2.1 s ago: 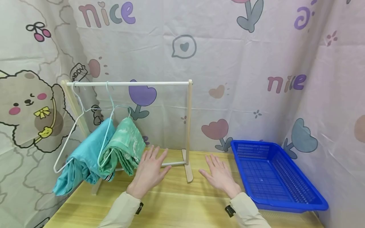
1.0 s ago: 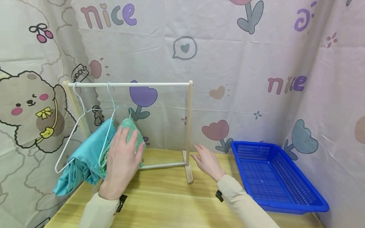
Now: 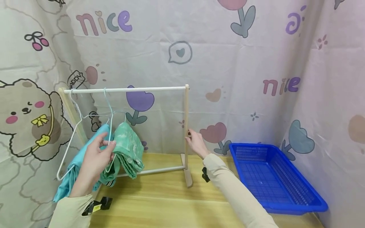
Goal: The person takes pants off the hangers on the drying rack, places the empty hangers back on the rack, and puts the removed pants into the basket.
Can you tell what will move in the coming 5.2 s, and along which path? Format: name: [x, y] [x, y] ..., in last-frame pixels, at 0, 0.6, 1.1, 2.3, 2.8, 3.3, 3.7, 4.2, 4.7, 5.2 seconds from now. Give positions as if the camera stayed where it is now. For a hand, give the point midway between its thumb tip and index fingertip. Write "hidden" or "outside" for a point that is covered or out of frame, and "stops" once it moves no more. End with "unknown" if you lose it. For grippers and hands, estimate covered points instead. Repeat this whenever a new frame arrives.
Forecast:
green tie-dye pants: [127, 151] [127, 150] [129, 150] [136, 144] [145, 154] [149, 154] [151, 152] [156, 151] [159, 152] [161, 148]
light blue hanger: [112, 116] [113, 116] [114, 115] [120, 110] [132, 120] [137, 119] [140, 118] [145, 117] [141, 121] [142, 126]
left hand: [104, 135] [107, 133] [108, 131] [111, 130] [122, 140] [128, 139] [132, 138] [137, 139] [133, 143] [136, 150]
right hand: [182, 134] [182, 134] [182, 134] [183, 135] [182, 135] [182, 142] [164, 164] [158, 159] [163, 151] [167, 141]

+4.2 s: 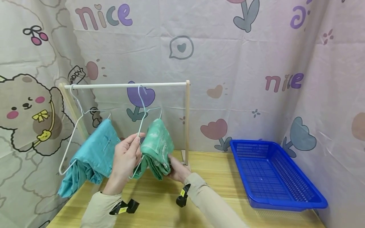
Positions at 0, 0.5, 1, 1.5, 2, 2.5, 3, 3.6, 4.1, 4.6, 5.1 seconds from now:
green tie-dye pants: [156, 148] [159, 149] [162, 144] [167, 143] [169, 141] [172, 135] [174, 135] [174, 134] [175, 134] [187, 132] [197, 137]
light blue hanger: [145, 114] [141, 117] [143, 123] [150, 129] [151, 133] [147, 136] [146, 137] [148, 136] [147, 138] [143, 141] [143, 140]
left hand: [137, 136] [133, 140] [136, 147] [148, 154] [151, 150] [147, 142] [146, 137] [146, 132] [144, 136] [138, 137] [138, 136]
right hand: [159, 156] [164, 148] [167, 137] [170, 134] [172, 133] [175, 125] [178, 124] [180, 123] [183, 121] [194, 118] [203, 120]

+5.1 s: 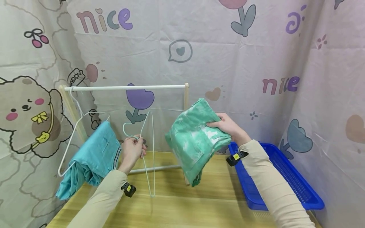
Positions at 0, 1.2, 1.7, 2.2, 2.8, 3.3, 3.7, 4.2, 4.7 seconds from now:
green tie-dye pants: [196, 138] [214, 146] [226, 140] [240, 127] [261, 115] [260, 124] [256, 130] [255, 137] [259, 146]
right hand: [201, 122] [220, 122] [234, 120] [248, 110] [274, 100] [282, 109] [276, 119] [275, 129] [270, 141]

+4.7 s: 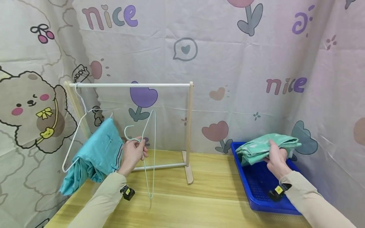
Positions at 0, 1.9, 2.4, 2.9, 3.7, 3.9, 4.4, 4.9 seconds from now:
green tie-dye pants: [263, 148] hidden hidden [264, 174] [272, 175] stops
light blue hanger: [143, 142] [145, 142] [144, 141] [142, 140] [138, 130] [136, 126] [138, 127] [139, 120]
left hand: [139, 139] [141, 138] [139, 138] [138, 136] [136, 128] [133, 125] [136, 128] [135, 120]

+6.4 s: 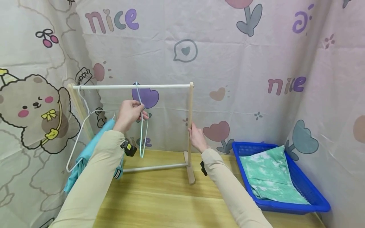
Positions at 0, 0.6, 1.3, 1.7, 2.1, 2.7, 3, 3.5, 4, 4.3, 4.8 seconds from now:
teal pants with striped waistband: [89, 151] [89, 151] [89, 151] [89, 151] [89, 151] [89, 151] [89, 151] [106, 153] [109, 152] [110, 148] [113, 144]
white hanger: [89, 115] [89, 115] [89, 115] [89, 115] [89, 115] [89, 115] [89, 115] [91, 115] [96, 115] [96, 111] [99, 109]
left hand: [139, 105] [137, 106] [130, 108] [122, 114] [113, 124] [79, 131] [75, 135] [83, 128] [89, 125] [91, 122] [93, 120]

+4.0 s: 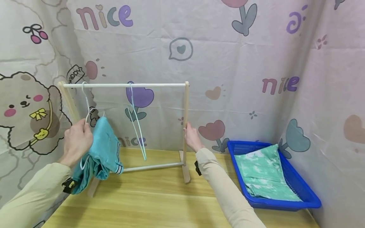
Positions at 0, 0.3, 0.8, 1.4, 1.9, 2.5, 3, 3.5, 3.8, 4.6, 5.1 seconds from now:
teal pants with striped waistband: [102, 153] [102, 149] [104, 145] [115, 151] [121, 157] [133, 161] [141, 165] [140, 166] [141, 165] [145, 157] [149, 158]
white hanger: [88, 114] [88, 110] [91, 108] [102, 115] [111, 120] [120, 121] [127, 123] [127, 122] [129, 122] [126, 132] [127, 137]
left hand: [81, 125] [83, 121] [85, 119] [93, 125] [103, 129] [116, 128] [124, 129] [124, 129] [125, 129] [123, 138] [126, 136]
right hand: [181, 127] [181, 127] [181, 127] [181, 127] [181, 127] [175, 137] [148, 172] [143, 172] [145, 173] [157, 155] [162, 147]

